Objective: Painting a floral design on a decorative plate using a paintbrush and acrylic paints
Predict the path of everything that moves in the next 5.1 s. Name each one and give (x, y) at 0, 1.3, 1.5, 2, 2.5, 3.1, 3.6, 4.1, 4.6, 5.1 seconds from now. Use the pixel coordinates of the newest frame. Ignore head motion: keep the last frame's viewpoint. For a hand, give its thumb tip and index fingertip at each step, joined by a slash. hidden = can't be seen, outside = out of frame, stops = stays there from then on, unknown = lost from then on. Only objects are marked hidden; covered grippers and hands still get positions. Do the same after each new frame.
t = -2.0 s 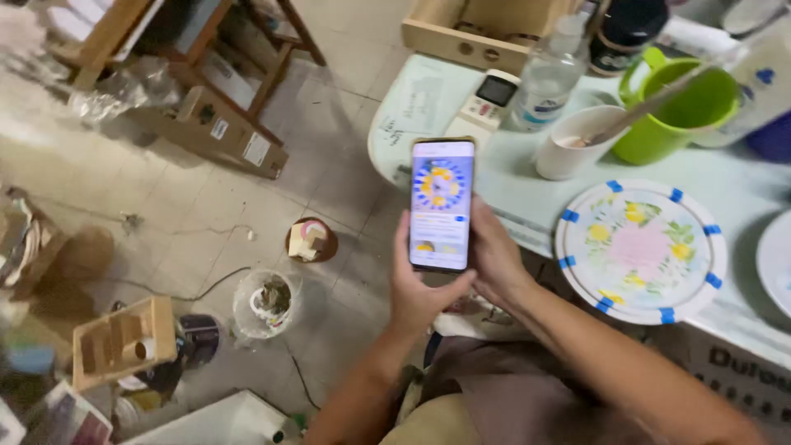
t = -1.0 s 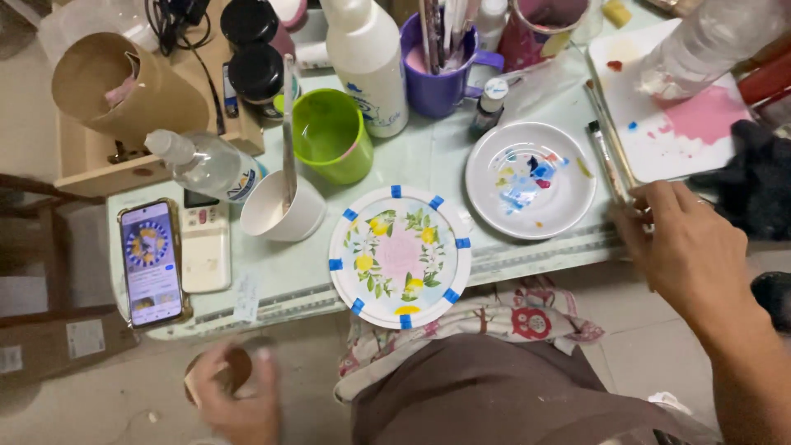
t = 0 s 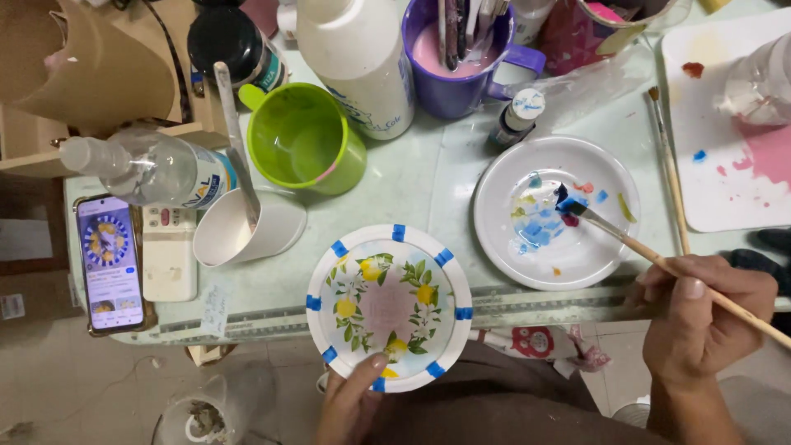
lemon-patterned decorative plate: (389, 308) (364, 353) (356, 388) (395, 362) outside outside outside outside outside outside
flat wooden-handled paintbrush: (686, 277) outside outside (648, 343) outside outside outside outside outside outside
left hand: (383, 355)/(365, 317) (379, 400)/(361, 324) (377, 435)/(352, 352) (387, 410)/(395, 357) outside/(365, 418) outside outside outside outside outside
right hand: (695, 279)/(687, 264) outside outside outside (621, 437)/outside outside outside outside outside outside

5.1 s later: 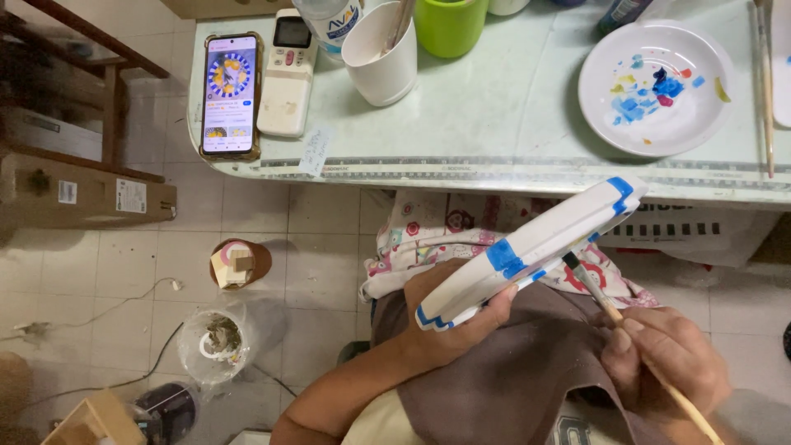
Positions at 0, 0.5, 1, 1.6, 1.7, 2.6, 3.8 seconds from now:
lemon-patterned decorative plate: (530, 253) (526, 250) (526, 250) (497, 204) stops
flat wooden-handled paintbrush: (645, 352) (642, 352) (647, 354) (697, 341) (697, 337) (698, 335) (703, 336)
left hand: (512, 289)/(498, 279) (509, 285)/(498, 264) (510, 286)/(498, 269) (500, 273)/(474, 201) (500, 273)/(476, 205) (503, 275)/(476, 204) (501, 270)/(468, 200)
right hand: (619, 336)/(623, 331) (616, 335)/(619, 325) (624, 342)/(630, 336) (682, 339)/(699, 330) (685, 335)/(686, 319) (678, 329)/(693, 319) (677, 320)/(665, 313)

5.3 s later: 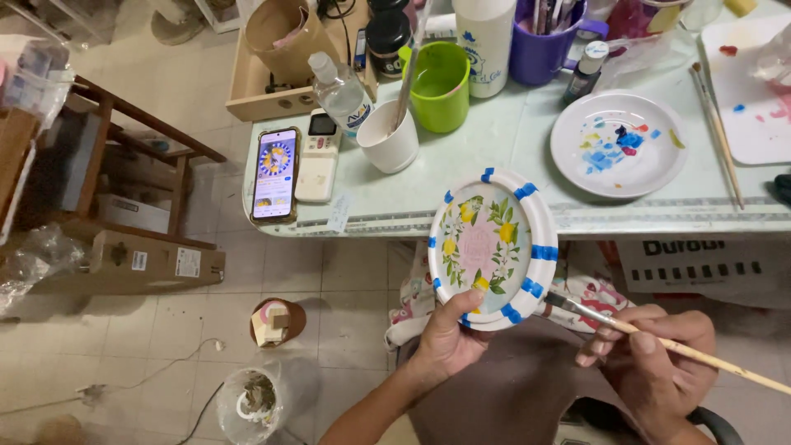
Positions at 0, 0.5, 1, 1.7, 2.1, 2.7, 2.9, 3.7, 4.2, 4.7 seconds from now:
lemon-patterned decorative plate: (492, 248) (493, 251) (494, 251) (492, 249) (492, 251) (453, 264) (365, 263) (337, 267) (347, 260) (378, 244)
flat wooden-handled paintbrush: (674, 346) (672, 350) (673, 347) (675, 346) (670, 347) (658, 258) (597, 189) (486, 55) (684, 125) (721, 169)
left hand: (480, 296)/(483, 253) (480, 298)/(484, 252) (482, 299)/(484, 252) (479, 295)/(483, 252) (478, 297)/(483, 254) (433, 309)/(457, 260) (367, 306)/(384, 265) (341, 297)/(348, 261) (359, 277)/(374, 274) (390, 269)/(410, 268)
right hand: (639, 338)/(649, 333) (634, 339)/(636, 329) (633, 335)/(625, 333) (638, 333)/(622, 335) (629, 334)/(605, 335) (659, 274)/(666, 253) (601, 192)/(590, 182) (448, 61)/(449, 58) (706, 143)/(694, 133) (717, 158)/(719, 165)

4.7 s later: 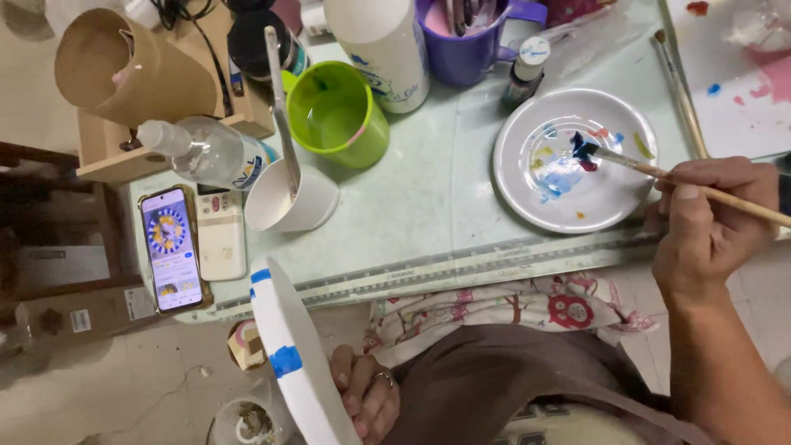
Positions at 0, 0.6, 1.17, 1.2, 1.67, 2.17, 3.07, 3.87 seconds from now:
lemon-patterned decorative plate: (297, 358) (361, 349) (341, 351) (342, 351) (329, 357) (354, 355) (367, 323) (366, 303)
flat wooden-handled paintbrush: (698, 189) (649, 152) (677, 165) (677, 166) (689, 180) (638, 161) (685, 214) hidden
left hand: (318, 387)/(341, 382) (325, 426)/(327, 393) (348, 402)/(349, 373) (349, 402)/(350, 373) (330, 414)/(355, 374) (341, 407)/(348, 361) (370, 379)/(385, 317) (353, 379)/(373, 287)
right hand: (693, 177)/(695, 180) (680, 183)/(658, 198) (709, 165)/(685, 186) (707, 164)/(687, 184) (697, 169)/(684, 181) (663, 178)/(644, 164) (698, 240)/(669, 218) (613, 367)/(640, 284)

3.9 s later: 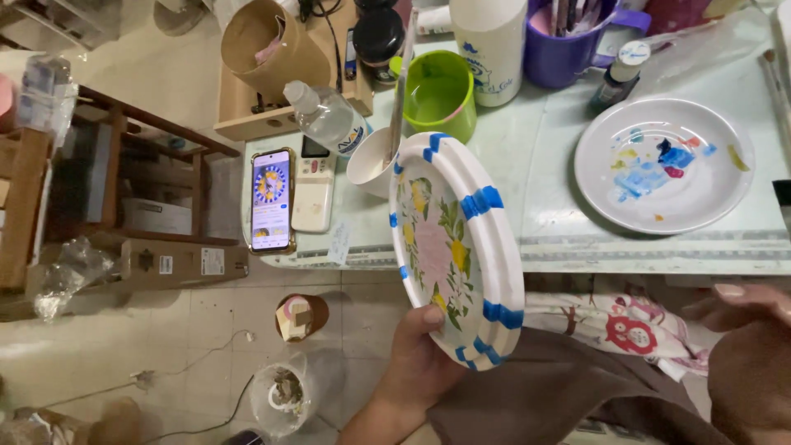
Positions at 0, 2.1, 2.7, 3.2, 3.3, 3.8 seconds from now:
lemon-patterned decorative plate: (456, 251) (490, 225) (475, 280) (503, 287) (506, 280) (511, 263)
flat wooden-handled paintbrush: hidden (717, 333) outside outside outside outside
left hand: (439, 306)/(461, 244) (480, 275)/(471, 231) (470, 366)/(433, 266) (489, 374)/(449, 265) (492, 369)/(450, 262) (501, 342)/(457, 249)
right hand: (687, 367)/(728, 293) (710, 353)/(664, 361) outside/(682, 434) outside outside outside

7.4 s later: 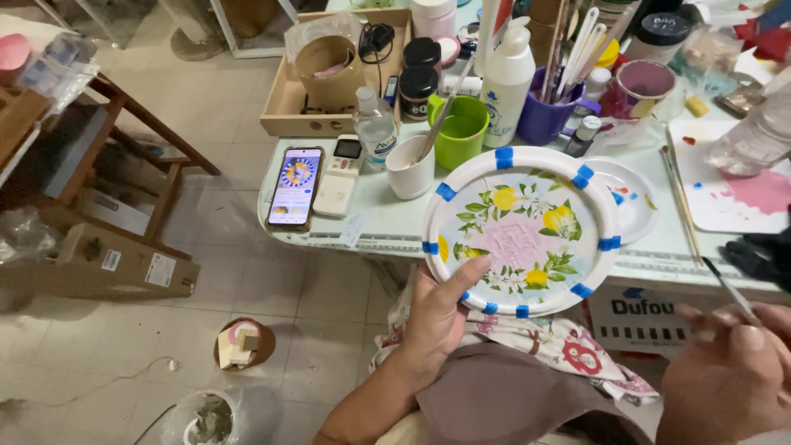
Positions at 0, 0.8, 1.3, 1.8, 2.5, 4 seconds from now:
lemon-patterned decorative plate: (522, 232) (513, 207) (507, 195) (515, 199) (532, 204) (523, 181)
flat wooden-handled paintbrush: (754, 321) (689, 267) (683, 231) (672, 272) (649, 251) hidden
left hand: (487, 261)/(469, 219) (479, 228)/(485, 209) (478, 230)/(473, 200) (487, 236)/(487, 206) (468, 227)/(472, 210) (491, 242)/(479, 217)
right hand: (750, 333)/(751, 310) (710, 290)/(683, 267) (707, 263)/(705, 261) (634, 241)/(650, 219) (594, 230)/(638, 204) unknown

